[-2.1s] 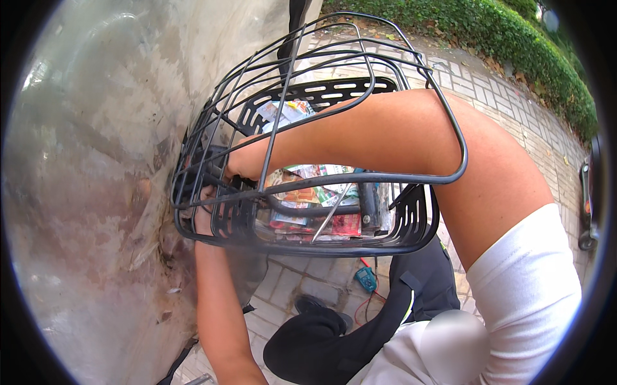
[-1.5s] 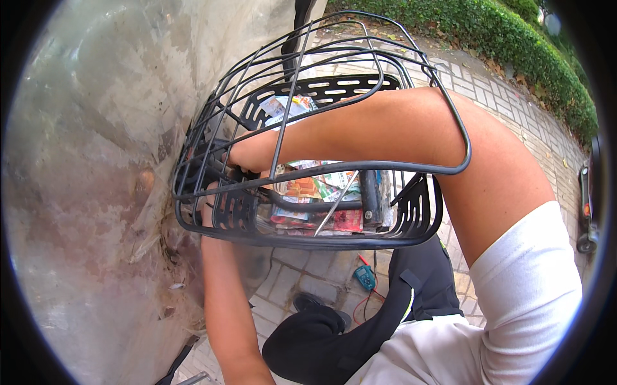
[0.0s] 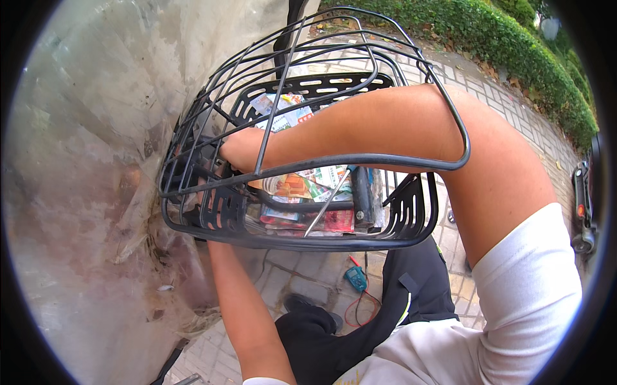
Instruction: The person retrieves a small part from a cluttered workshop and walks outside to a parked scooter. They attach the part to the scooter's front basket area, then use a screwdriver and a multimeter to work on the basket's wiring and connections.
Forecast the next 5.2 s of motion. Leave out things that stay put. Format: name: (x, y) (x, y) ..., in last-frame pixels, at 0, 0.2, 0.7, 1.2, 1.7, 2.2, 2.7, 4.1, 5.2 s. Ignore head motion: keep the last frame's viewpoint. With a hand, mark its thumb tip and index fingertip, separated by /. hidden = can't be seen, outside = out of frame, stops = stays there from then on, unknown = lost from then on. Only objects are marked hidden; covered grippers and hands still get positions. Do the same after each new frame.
teal-handled screwdriver: (344, 177) (344, 177) (344, 177) (344, 177) (344, 177) (344, 177) (344, 177) (333, 78) hidden
right hand: (238, 163)/(237, 161) (239, 162)/(237, 161) (240, 164)/(238, 161) (238, 162)/(235, 161) (240, 167)/(239, 166) (239, 166)/(237, 164) (239, 165)/(236, 162) (263, 144)/(272, 135) (278, 161)/(290, 153)

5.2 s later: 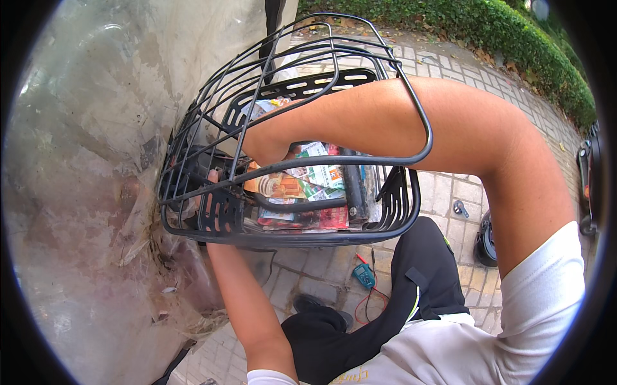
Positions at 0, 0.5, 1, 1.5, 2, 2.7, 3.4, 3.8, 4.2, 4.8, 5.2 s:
right hand: (271, 165)/(282, 156) (272, 160)/(286, 156) (270, 159)/(286, 159) (262, 159)/(270, 151) (271, 162)/(274, 153) (269, 162)/(278, 155) (262, 171)/(271, 157) (259, 177)/(263, 164) (252, 170)/(257, 160) (256, 172)/(261, 161) (252, 172)/(253, 162)

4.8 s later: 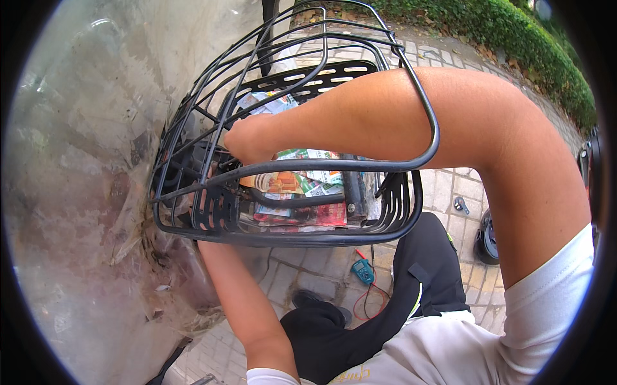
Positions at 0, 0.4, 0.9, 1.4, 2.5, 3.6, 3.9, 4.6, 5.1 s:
teal-handled screwdriver: hidden hidden hidden hidden hidden (281, 137) (297, 122) (284, 115) (282, 143)
black wire basket lid: (281, 94) (283, 93) (280, 78) (275, 73) (272, 64) (267, 71) (271, 70) (272, 84) (270, 88)
left hand: (199, 172)/(209, 165) (201, 171)/(212, 164) (205, 163)/(212, 162) (212, 163)/(215, 159) (225, 127)/(225, 125) (206, 163)/(211, 153) (211, 163)/(212, 158) (204, 176)/(216, 166) (221, 170)/(223, 169)
right hand: (252, 166)/(258, 155) (249, 166)/(250, 156) (249, 154)/(250, 149) (250, 155)/(263, 142) (245, 144)/(262, 137) (248, 158)/(260, 157) (277, 148)/(287, 142) (317, 135)/(307, 118) (320, 137)/(313, 119)

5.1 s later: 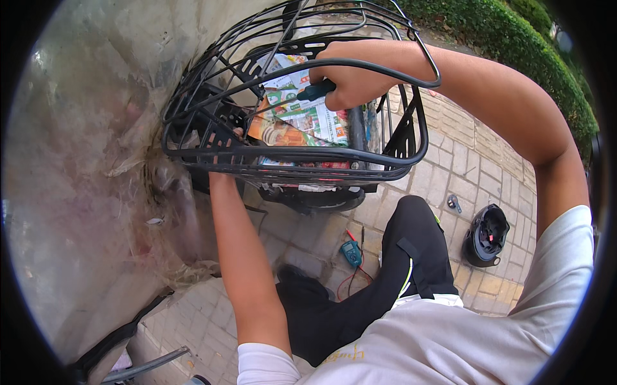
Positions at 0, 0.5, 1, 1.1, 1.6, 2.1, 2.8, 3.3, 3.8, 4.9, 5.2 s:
teal-handled screwdriver: (297, 97) (280, 92) (278, 93) (277, 92) (278, 92) (278, 93) (284, 95) (283, 95) (287, 97) (343, 86) (289, 54)
black wire basket lid: (294, 46) (294, 50) (293, 49) (294, 48) (294, 46) (296, 45) (303, 44) (298, 49) (300, 39) (286, 48) (269, 24)
left hand: (226, 130)/(228, 130) (233, 128)/(231, 131) (221, 129)/(227, 127) (219, 130)/(224, 127) (232, 128)/(230, 127) (223, 129)/(228, 125) (227, 132)/(242, 134) (222, 130)/(226, 126) (220, 134)/(234, 127) (363, 180)/(340, 144) (360, 159)/(264, 81)
right hand: (333, 95)/(328, 81) (312, 93)/(308, 83) (309, 93)/(299, 81) (310, 91)/(300, 80) (313, 91)/(304, 81) (309, 97)/(289, 81) (299, 98)/(298, 88) (315, 96)/(304, 87) (320, 104)/(301, 91) (330, 100)/(320, 85) (302, 69)/(302, 58)

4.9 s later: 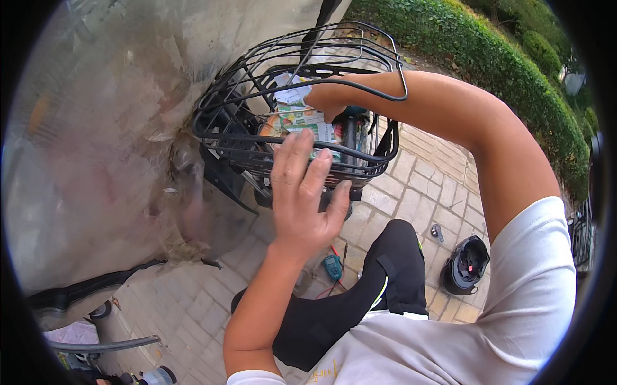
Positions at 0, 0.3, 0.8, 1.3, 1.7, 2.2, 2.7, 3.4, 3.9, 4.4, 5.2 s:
teal-handled screwdriver: (345, 111) (304, 76) (442, 203) (403, 276) stops
black helmet: (466, 266) (466, 266) (466, 266) (465, 266) (467, 259) (464, 57) (313, 94) stops
black wire basket lid: (301, 69) (297, 46) (339, 86) (273, 68) (315, 66) (269, 12) (282, 15) (302, 77) (324, 98) stops
black cable: hidden hidden hidden hidden hidden hidden hidden hidden (261, 179) (263, 159) (255, 149)
left hand: (346, 180)/(330, 144) (345, 161)/(287, 93) (349, 139)/(305, 71) (243, 91)/(231, 80) (323, 89)/(294, 99) outside/(243, 8) outside/(242, 20) (256, 149)/(247, 136) (264, 180)/(259, 178) (264, 166)/(259, 162) (229, 136)/(238, 133)
right hand: (332, 120)/(325, 107) (312, 91)/(313, 81) (463, 224)/(460, 213) (465, 283)/(456, 300) (459, 274)/(457, 279) (511, 75)/(508, 82) (371, 22)/(387, 40) (387, 105)/(399, 77) (310, 186)/(309, 184) (273, 168)/(272, 160) (276, 159)/(275, 155)

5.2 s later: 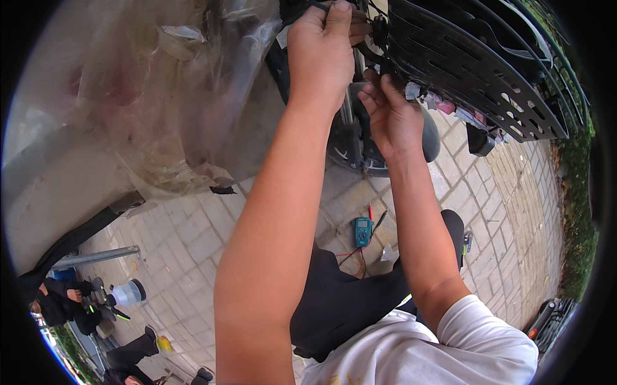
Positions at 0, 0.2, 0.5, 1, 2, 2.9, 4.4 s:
black cable: (366, 46) (361, 44) (354, 25) (354, 30) outside outside hidden
left hand: (345, 2)/(355, 8) (322, 0)/(340, 8) (309, 1)/(320, 2) (354, 43)/(347, 33) (351, 25)/(344, 18) (368, 11)/(354, 15) (349, 33)/(361, 11)
right hand: (386, 75)/(382, 70) (376, 65)/(373, 60) (371, 58)/(369, 53) (369, 54)/(365, 53) (355, 59)/(359, 55) (362, 53)/(367, 49) (366, 53)/(357, 54)

